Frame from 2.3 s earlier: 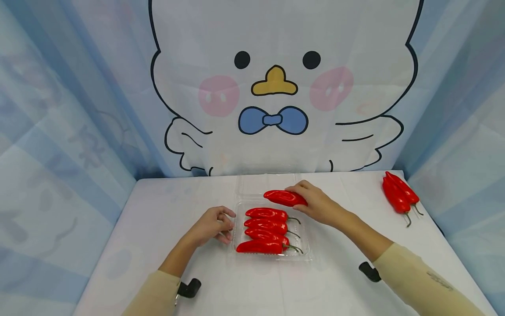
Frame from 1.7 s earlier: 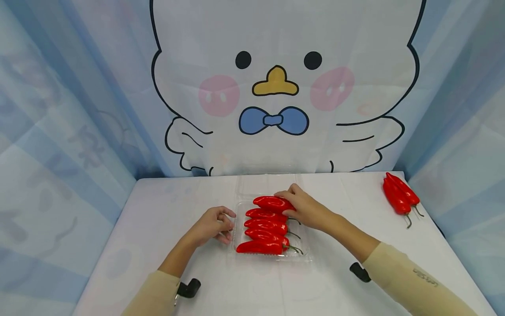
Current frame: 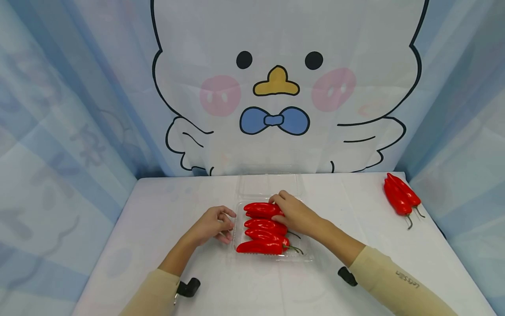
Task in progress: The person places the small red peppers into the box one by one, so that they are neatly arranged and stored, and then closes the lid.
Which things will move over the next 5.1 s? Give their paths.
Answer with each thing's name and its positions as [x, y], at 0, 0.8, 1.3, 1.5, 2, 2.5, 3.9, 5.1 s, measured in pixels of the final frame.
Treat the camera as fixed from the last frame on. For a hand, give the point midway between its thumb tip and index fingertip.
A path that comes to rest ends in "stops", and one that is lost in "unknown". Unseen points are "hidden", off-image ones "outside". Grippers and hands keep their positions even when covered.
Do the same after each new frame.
right hand: [272, 212] [271, 211] [271, 211] [271, 211] [271, 212] [272, 211] [325, 196] [376, 188]

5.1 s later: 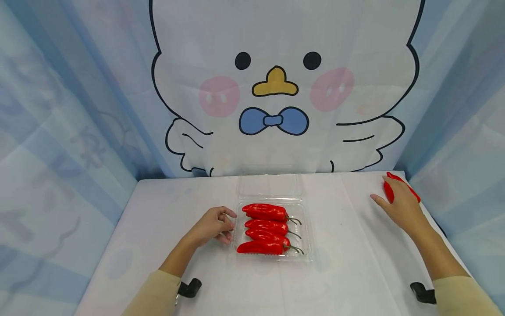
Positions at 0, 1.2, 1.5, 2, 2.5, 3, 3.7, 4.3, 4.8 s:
right hand: [376, 187] [399, 196] [399, 196] [398, 199] [395, 200] stops

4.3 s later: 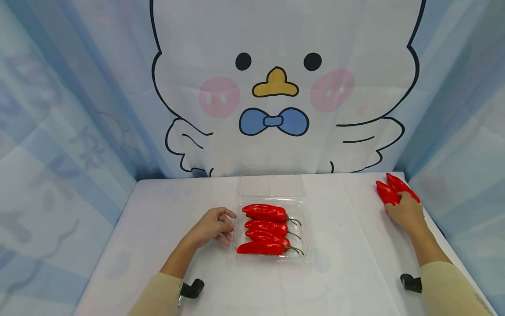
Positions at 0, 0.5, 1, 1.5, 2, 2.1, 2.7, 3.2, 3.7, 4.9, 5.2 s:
small red pepper: [388, 195] [385, 196] [380, 196] [366, 196] [353, 194] [350, 195] [330, 198] [313, 203] [292, 206] [265, 220] [264, 222]
right hand: [394, 202] [391, 202] [384, 203] [370, 201] [358, 200] [354, 201] [335, 202] [319, 206] [298, 208] [271, 222] [270, 224]

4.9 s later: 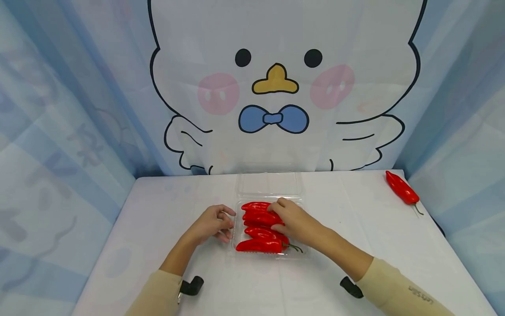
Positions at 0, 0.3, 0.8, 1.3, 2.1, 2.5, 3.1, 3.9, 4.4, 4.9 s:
right hand: [271, 220] [270, 222] [270, 223] [270, 222] [273, 220] [275, 223] [274, 222] [273, 222] [279, 218] [300, 208]

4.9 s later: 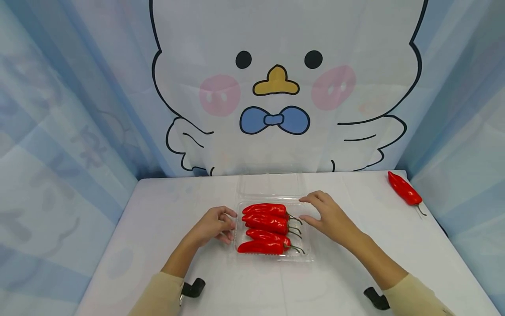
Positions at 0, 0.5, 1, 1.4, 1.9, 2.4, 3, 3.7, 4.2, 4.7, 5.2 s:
small red pepper: [405, 189] [405, 189] [405, 189] [405, 189] [405, 189] [405, 187] [403, 187] [402, 186] [401, 188] [398, 187] [391, 188]
right hand: [302, 209] [335, 201] [368, 201] [393, 193] [409, 192] [410, 192] [406, 191] [406, 189] [407, 191] [405, 192] [397, 191]

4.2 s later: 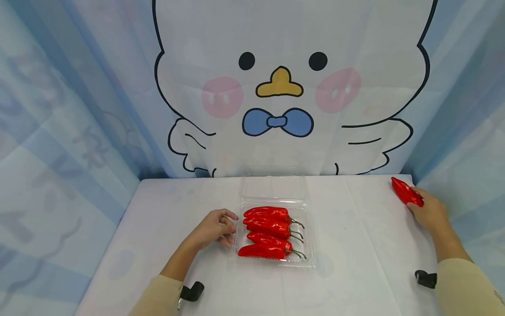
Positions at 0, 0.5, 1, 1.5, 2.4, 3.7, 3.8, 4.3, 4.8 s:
small red pepper: [407, 193] [404, 192] [397, 193] [383, 192] [351, 194] [305, 206] [301, 208] [282, 220] [271, 229]
right hand: [412, 196] [410, 197] [402, 196] [387, 196] [356, 197] [311, 208] [307, 210] [288, 221] [278, 231]

